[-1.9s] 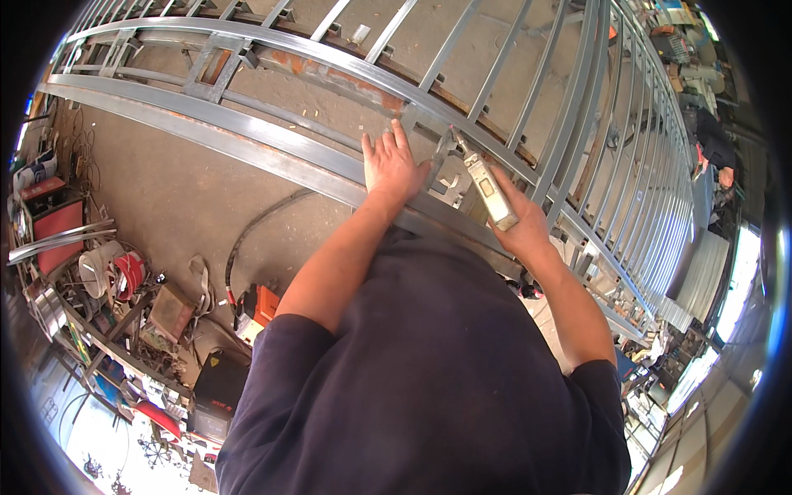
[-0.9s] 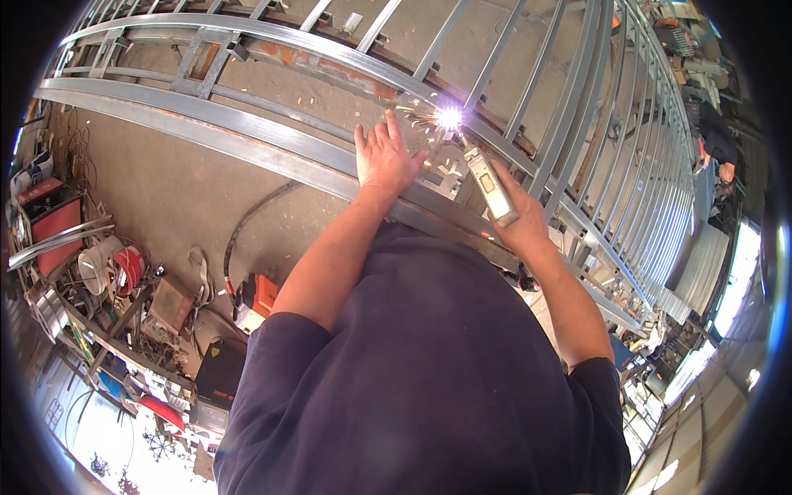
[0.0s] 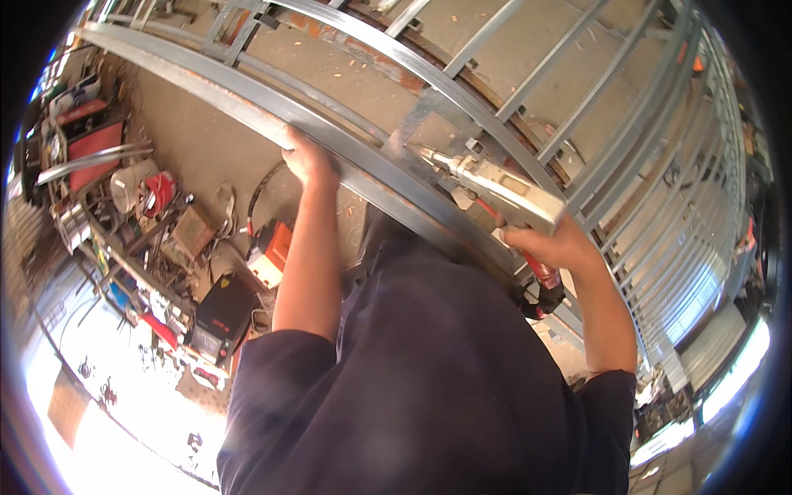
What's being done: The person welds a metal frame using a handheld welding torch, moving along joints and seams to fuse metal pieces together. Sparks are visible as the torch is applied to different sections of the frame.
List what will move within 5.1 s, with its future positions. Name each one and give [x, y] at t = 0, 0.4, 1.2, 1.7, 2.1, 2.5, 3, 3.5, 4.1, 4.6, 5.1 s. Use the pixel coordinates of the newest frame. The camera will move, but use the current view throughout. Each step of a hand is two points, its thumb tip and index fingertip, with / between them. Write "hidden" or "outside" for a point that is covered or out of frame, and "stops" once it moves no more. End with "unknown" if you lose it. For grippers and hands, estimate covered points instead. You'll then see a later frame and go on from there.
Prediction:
silver handheld welding torch: [510, 189] [477, 170] [479, 174] [486, 178] [512, 206] [512, 207] [514, 210] [549, 218] [562, 347] [525, 352] [531, 342]
left hand: [289, 126]/[290, 140] [285, 126]/[286, 151] [283, 125]/[285, 151] [283, 123]/[285, 150] [282, 124]/[285, 150] [280, 126]/[286, 151] [279, 125]/[287, 149] [274, 122]/[291, 144] [498, 253]/[501, 220] [504, 243]/[495, 216] [504, 241]/[495, 219]
right hand: [507, 235]/[500, 200] [481, 209]/[466, 186] [480, 210]/[469, 196] [486, 217]/[478, 204] [517, 242]/[511, 230] [515, 246]/[510, 233] [516, 247]/[510, 230] [546, 257]/[539, 234] [537, 342]/[545, 337] [505, 351]/[513, 346] [511, 345]/[518, 340]

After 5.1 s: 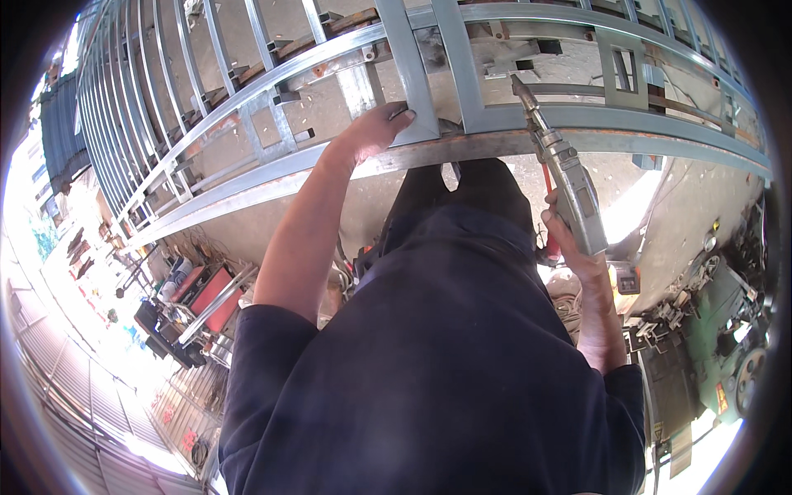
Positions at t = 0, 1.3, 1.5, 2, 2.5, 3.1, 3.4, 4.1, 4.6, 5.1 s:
silver handheld welding torch: [573, 192] [343, 56] [354, 81] [357, 77] [358, 70] [350, 87] [342, 88] stops
left hand: [413, 115]/[404, 106] [391, 176]/[367, 137] [389, 173]/[367, 136] [395, 170]/[375, 134] [394, 162]/[374, 132] [383, 155]/[376, 134] stops
right hand: [545, 215]/[549, 201] [309, 122]/[410, 99] [330, 130]/[398, 100] [343, 113]/[388, 90] [345, 102]/[391, 90] [336, 119]/[379, 105] [329, 120]/[370, 107] [333, 116]/[375, 100] [336, 115]/[377, 102] [329, 117]/[368, 107]

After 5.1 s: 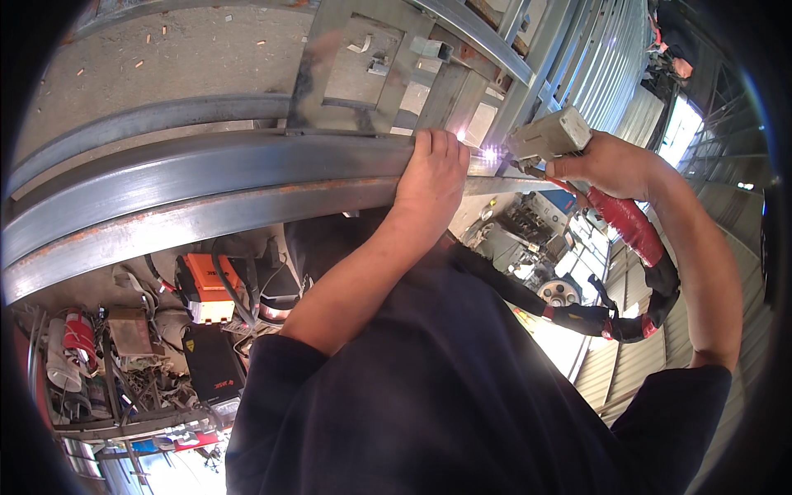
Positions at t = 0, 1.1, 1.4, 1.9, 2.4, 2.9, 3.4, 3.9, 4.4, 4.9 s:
silver handheld welding torch: [548, 136] [607, 169] [597, 197] [532, 230] [520, 225] stops
left hand: [446, 169]/[446, 149] [439, 181]/[441, 143] [435, 198]/[441, 147] [447, 167]/[431, 142] [442, 138]/[425, 126] [432, 128]/[420, 119] stops
right hand: [551, 169]/[561, 175] [604, 208]/[599, 174] [586, 235]/[580, 218] [526, 251]/[529, 215] [519, 242]/[520, 207] [520, 239]/[526, 204] [516, 239]/[516, 203] stops

